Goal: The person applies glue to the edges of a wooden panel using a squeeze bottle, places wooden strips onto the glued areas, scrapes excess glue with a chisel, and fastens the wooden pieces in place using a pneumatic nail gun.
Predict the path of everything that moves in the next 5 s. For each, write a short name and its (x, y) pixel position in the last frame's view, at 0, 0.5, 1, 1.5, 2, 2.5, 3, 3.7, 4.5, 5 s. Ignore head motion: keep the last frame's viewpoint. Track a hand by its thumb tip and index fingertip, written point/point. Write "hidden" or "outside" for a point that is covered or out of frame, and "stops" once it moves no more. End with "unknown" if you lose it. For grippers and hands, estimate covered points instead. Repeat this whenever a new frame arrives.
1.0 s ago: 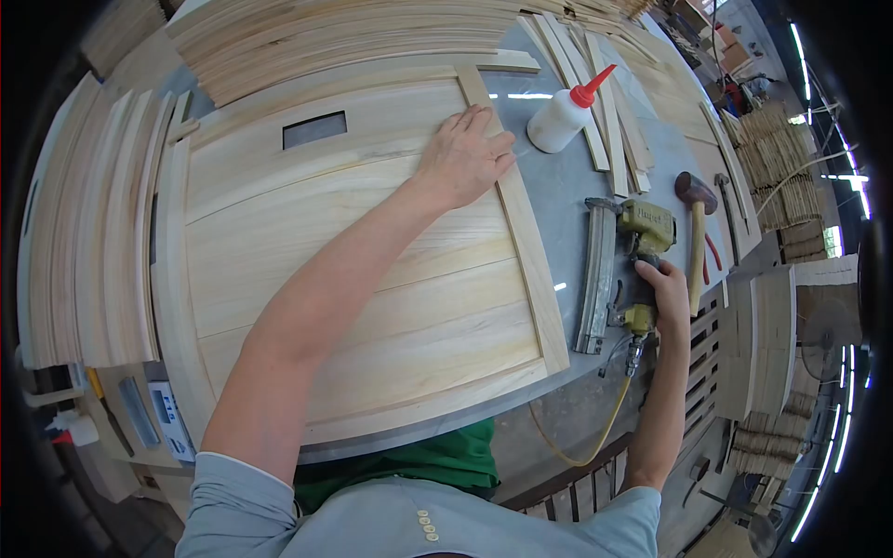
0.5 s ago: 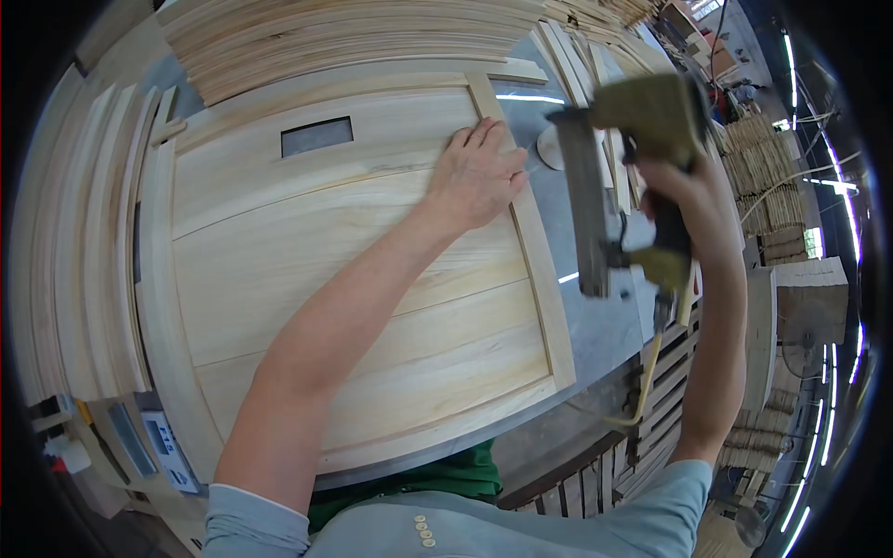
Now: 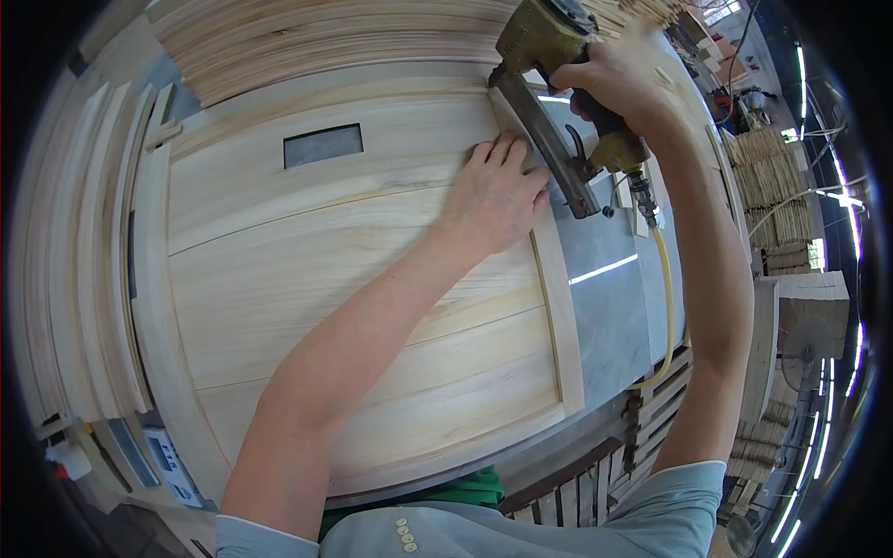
olive-green pneumatic nail gun: (561, 73) (729, 302) (672, 473) (650, 473) (661, 467) (635, 205) (584, 122) (618, 198) (643, 312) (652, 389)
left hand: (541, 195)/(539, 178) (541, 212)/(546, 193) (554, 420)/(587, 385) (554, 411)/(585, 383) (556, 419)/(584, 386) (555, 422)/(581, 389) (555, 420)/(581, 387) (553, 421)/(579, 387) (556, 427)/(564, 421) (568, 371)/(557, 364)
right hand: (554, 80)/(563, 86) (719, 300)/(712, 295) (654, 478)/(654, 468) (632, 478)/(637, 469) (647, 473)/(647, 464) (620, 205)/(617, 203) (569, 115)/(573, 121) (610, 202)/(608, 199) (631, 321)/(630, 316) (639, 400)/(642, 390)

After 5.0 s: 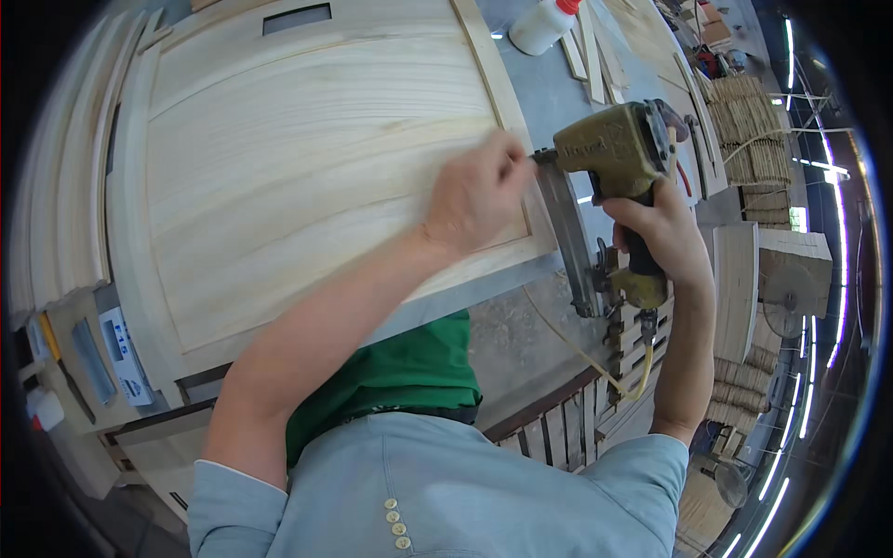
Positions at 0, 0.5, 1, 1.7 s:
olive-green pneumatic nail gun: (621, 174) (632, 240) (654, 178) (638, 145)
left hand: (527, 170)/(515, 166) (506, 140)/(495, 136) (508, 173)/(497, 156) (164, 354)/(143, 328)
right hand: (612, 201)/(615, 202) (617, 272)/(617, 268) (651, 182)/(649, 182) (571, 166)/(587, 144)

